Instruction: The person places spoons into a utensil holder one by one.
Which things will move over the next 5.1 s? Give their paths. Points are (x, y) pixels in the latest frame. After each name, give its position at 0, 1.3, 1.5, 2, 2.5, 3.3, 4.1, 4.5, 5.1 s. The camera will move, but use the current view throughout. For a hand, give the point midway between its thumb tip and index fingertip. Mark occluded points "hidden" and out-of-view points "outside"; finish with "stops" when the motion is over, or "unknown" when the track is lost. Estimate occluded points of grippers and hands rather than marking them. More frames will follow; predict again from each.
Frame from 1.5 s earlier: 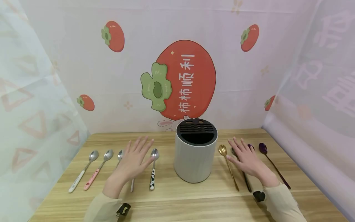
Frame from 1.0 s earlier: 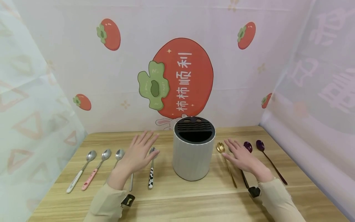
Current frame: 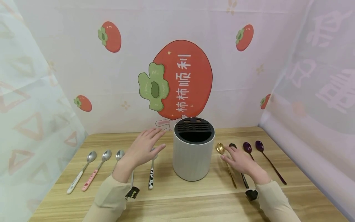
left hand: (165, 139) (170, 135) (171, 134) (177, 134) (182, 135) stops
right hand: (224, 152) (225, 158) (224, 159) (225, 159) (225, 161) stops

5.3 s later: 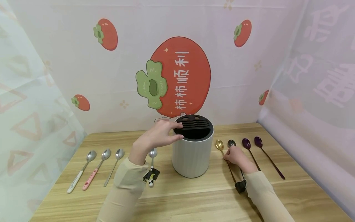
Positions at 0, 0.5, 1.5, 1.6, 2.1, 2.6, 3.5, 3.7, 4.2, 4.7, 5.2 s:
gold long-handled spoon: (226, 162) (227, 161) (225, 159) (225, 158) (224, 155) (225, 151) (224, 141) (223, 138) (224, 133) (225, 129) (225, 125)
right hand: (225, 160) (226, 160) (225, 160) (226, 159) (224, 155) (225, 149) (224, 139) (224, 137) (225, 132) (226, 128) (226, 123)

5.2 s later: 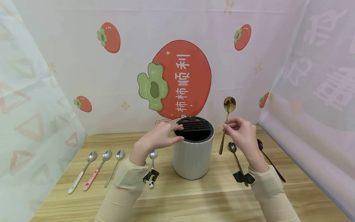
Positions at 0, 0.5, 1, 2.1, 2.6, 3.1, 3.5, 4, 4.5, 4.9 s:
gold long-handled spoon: (225, 126) (225, 121) (224, 116) (221, 104) (216, 105) (213, 110) (211, 115) (211, 118) (210, 120) (210, 122)
right hand: (226, 125) (225, 121) (224, 116) (221, 105) (216, 107) (213, 111) (211, 113) (211, 115) (210, 118) (210, 120)

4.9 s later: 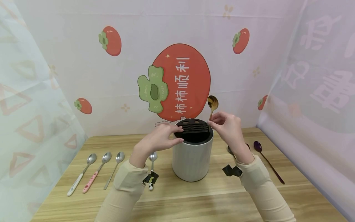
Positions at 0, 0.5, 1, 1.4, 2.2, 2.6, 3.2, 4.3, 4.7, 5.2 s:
gold long-handled spoon: (210, 123) (210, 125) (209, 127) (209, 128) (204, 135) (190, 140) stops
right hand: (210, 122) (209, 123) (209, 125) (210, 127) (213, 130) (220, 131) (226, 137) (234, 149) (237, 154) (238, 157)

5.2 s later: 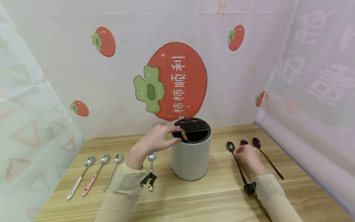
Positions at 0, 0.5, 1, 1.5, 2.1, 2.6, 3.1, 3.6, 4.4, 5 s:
black long-handled spoon: (238, 164) (238, 164) (237, 164) (237, 164) (237, 163) (236, 161) (234, 158) (233, 154) (230, 146) (228, 141)
right hand: (236, 154) (236, 157) (236, 159) (235, 160) (235, 159) (234, 157) (233, 153) (232, 148) (230, 140) (227, 135)

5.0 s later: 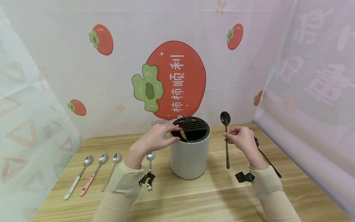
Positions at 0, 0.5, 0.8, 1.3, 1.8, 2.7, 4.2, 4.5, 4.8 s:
black long-handled spoon: (227, 141) (225, 136) (224, 134) (221, 128) (220, 123) (217, 116) (208, 105) (207, 106) (206, 109)
right hand: (226, 135) (225, 130) (224, 128) (221, 122) (220, 117) (217, 112) (207, 101) (207, 102) (206, 104)

